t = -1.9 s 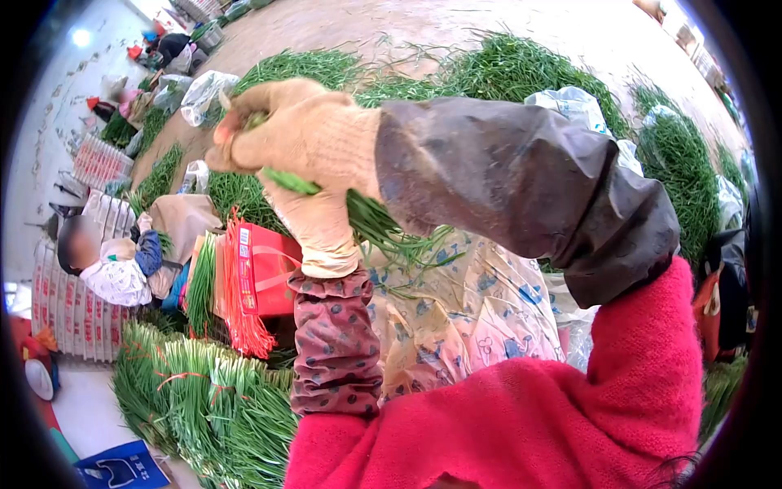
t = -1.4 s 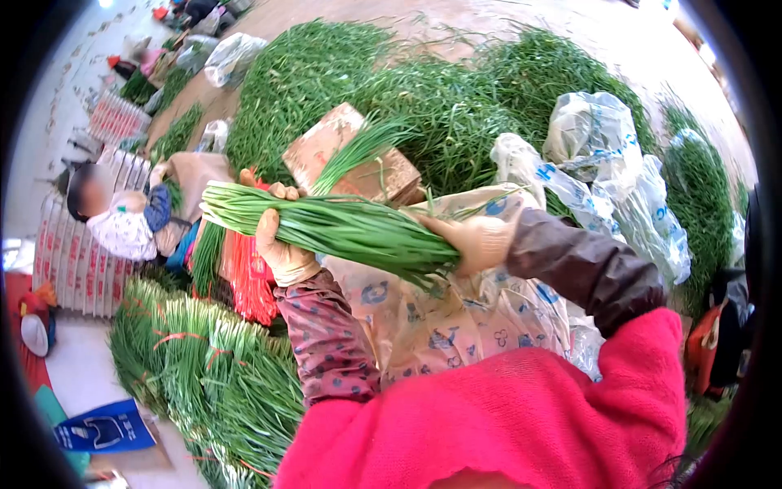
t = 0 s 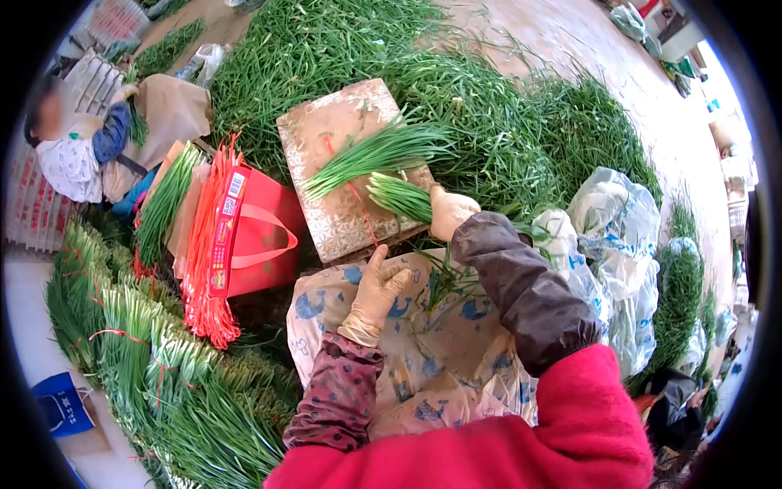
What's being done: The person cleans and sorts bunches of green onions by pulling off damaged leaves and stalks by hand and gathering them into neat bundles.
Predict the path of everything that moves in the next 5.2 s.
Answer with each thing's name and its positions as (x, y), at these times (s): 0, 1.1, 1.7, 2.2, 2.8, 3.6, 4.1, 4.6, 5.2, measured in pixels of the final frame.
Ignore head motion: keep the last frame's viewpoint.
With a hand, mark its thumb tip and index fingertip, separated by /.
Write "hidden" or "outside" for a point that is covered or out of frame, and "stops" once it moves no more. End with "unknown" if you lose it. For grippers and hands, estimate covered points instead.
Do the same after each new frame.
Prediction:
trimmed bunch of green onions: (440, 209) (358, 168) (367, 162) (384, 159) (383, 163) (380, 162) (381, 169) (376, 170) (386, 170)
left hand: (406, 271)/(382, 246) (424, 276)/(403, 236) (427, 276)/(413, 240) (383, 245)/(350, 201) (371, 220)/(340, 167) stops
right hand: (436, 224)/(440, 201) (376, 179)/(346, 162) (404, 183)/(369, 140) (470, 115)/(473, 108) (426, 174)/(435, 141) (399, 134)/(408, 102) (432, 112)/(425, 102) (379, 157)/(371, 148) (498, 80)/(487, 54)

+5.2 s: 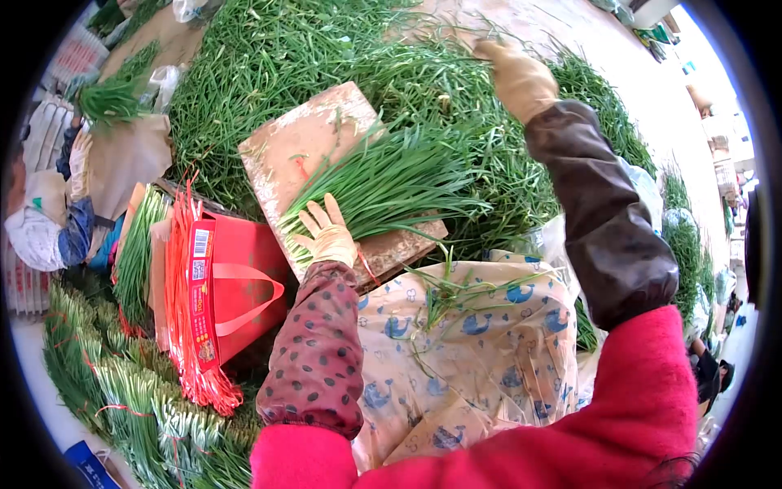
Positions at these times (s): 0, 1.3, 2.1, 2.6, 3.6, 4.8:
trimmed bunch of green onions: (370, 189) (394, 185) stops
leafy bunch of green onions: hidden (540, 293) (540, 293) (556, 292) (608, 329) (705, 200)
left hand: (356, 247)/(324, 195) (391, 326)/(388, 283) (392, 334)/(400, 289) (397, 331)/(410, 291) (618, 394)/(600, 350) (693, 315)/(688, 177)
right hand: (499, 77)/(482, 44) (571, 373)/(580, 357) (563, 322)/(571, 288) (584, 318)/(581, 298) (620, 331)/(613, 322) (707, 286)/(719, 243)

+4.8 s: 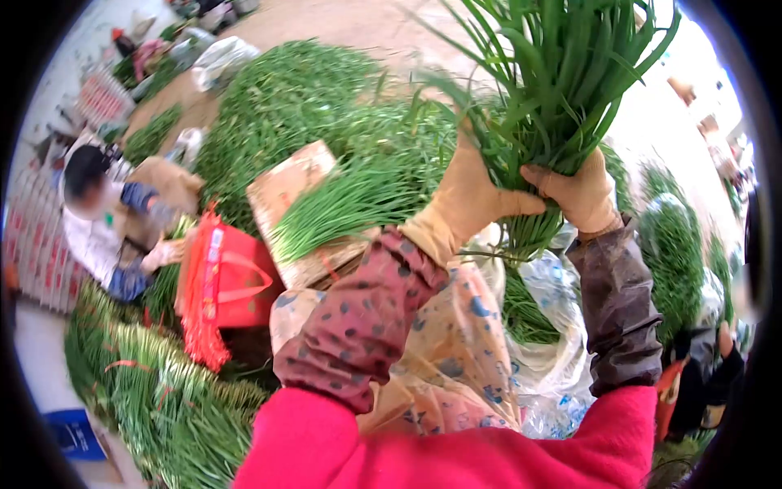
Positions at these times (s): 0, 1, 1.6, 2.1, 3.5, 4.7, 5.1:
leafy bunch of green onions: (547, 122) (347, 177) (380, 160) (424, 191) (359, 304) (304, 398) (318, 424)
left hand: (533, 204)/(460, 108) (343, 189)/(332, 162) (343, 221)/(301, 191) (395, 261)/(433, 242) (352, 389)/(337, 330) (302, 466)/(302, 434) (317, 457)/(324, 425)
right hand: (526, 170)/(531, 133) (345, 209)/(346, 185) (347, 157)/(355, 153) (401, 173)/(409, 157) (425, 273)/(384, 273) (463, 161)/(465, 173) (302, 436)/(274, 396)

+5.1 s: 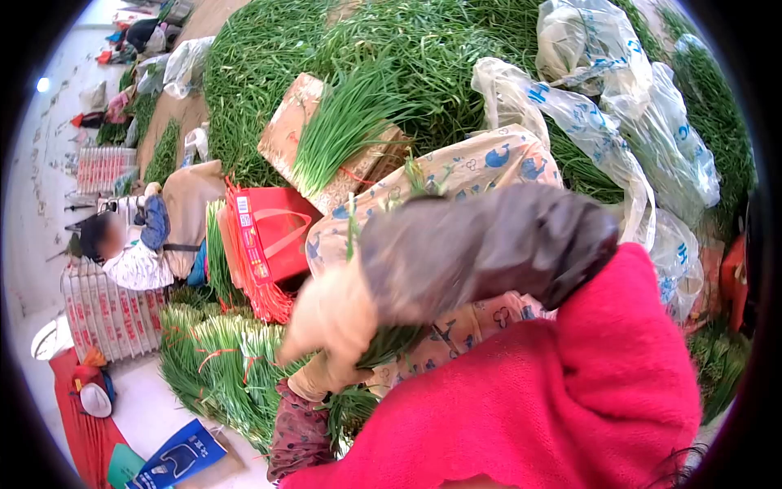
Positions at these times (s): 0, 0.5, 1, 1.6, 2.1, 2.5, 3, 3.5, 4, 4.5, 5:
leafy bunch of green onions: (379, 342) (378, 317) (351, 292) (329, 283) (327, 288) (344, 295) (349, 305) (341, 318) (339, 311) (350, 305) (345, 307)
left hand: (372, 378)/(376, 342) (363, 387)/(372, 345) (357, 360)/(368, 332) (341, 363)/(358, 336) (341, 377)/(360, 342) (342, 384)/(365, 355) (350, 393)/(380, 365) (352, 394)/(373, 356) (354, 389)/(371, 348) (362, 384)/(384, 350) (361, 380)/(376, 341)
right hand: (323, 359)/(295, 325) (438, 285)/(410, 261) (389, 155)/(393, 150) (375, 239)/(336, 188) (399, 162)/(398, 156) (391, 259)/(352, 241) (390, 168)/(374, 179) (435, 248)/(403, 202) (432, 173)/(431, 163) (403, 230)/(391, 217) (454, 230)/(441, 195)

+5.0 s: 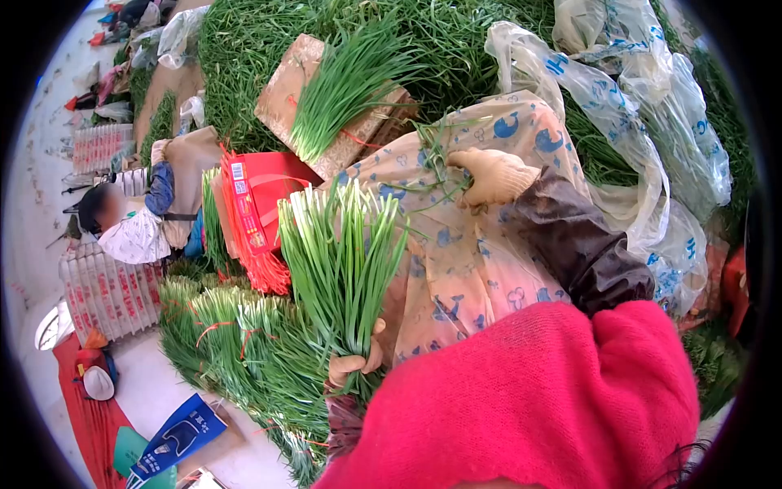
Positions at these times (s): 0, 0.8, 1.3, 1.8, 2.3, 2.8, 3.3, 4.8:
leafy bunch of green onions: (345, 281) (349, 292) (353, 286) (366, 275) (379, 269) (399, 260) (406, 257) (292, 199)
left hand: (361, 361)/(377, 318) (362, 356)/(382, 323) (368, 352)/(386, 317) (383, 339)/(387, 314) (387, 340)/(396, 311) (397, 340)/(403, 305) (398, 339)/(410, 304) (314, 297)/(314, 280)
right hand: (465, 200)/(451, 161) (406, 237)/(406, 232) (398, 182)/(389, 161) (410, 174)/(406, 172) (429, 120)/(406, 99) (382, 120)/(377, 125) (395, 161)/(386, 149) (435, 124)/(435, 170)

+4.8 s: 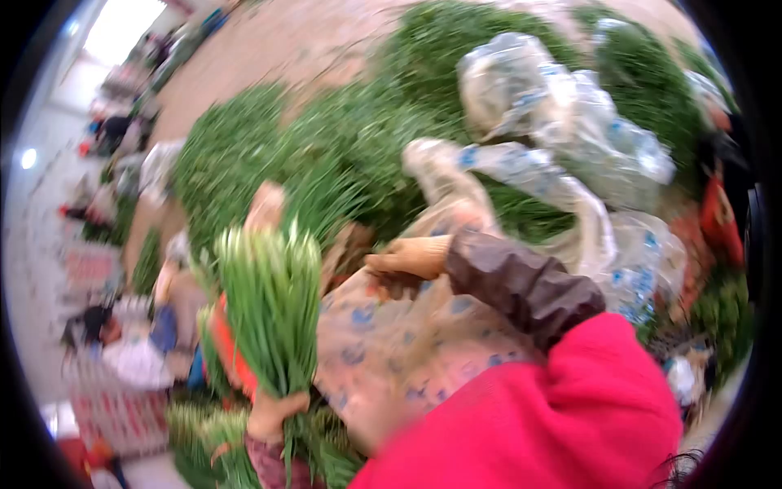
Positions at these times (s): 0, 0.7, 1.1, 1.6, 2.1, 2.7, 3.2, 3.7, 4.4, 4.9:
leafy bunch of green onions: (277, 330) (384, 349) (388, 349) (398, 349) (396, 350) (402, 349) (403, 346) (383, 356) (389, 353) (383, 355)
left hand: (305, 399)/(304, 388) (363, 429)/(353, 376) (376, 379)/(356, 317) (397, 378)/(400, 343) (399, 376)/(400, 348) (399, 371)/(400, 350) (400, 369)/(399, 349) (368, 364)/(361, 348) (389, 375)/(384, 356) (378, 368)/(374, 358)
right hand: (364, 258)/(376, 291) (366, 264)/(340, 305) (363, 262)/(347, 298) (390, 261)/(380, 278) (402, 137)/(412, 113) (337, 209)/(344, 210) (347, 295)/(344, 291) (385, 302)/(388, 290) (347, 287)/(336, 268) (433, 288)/(423, 280)

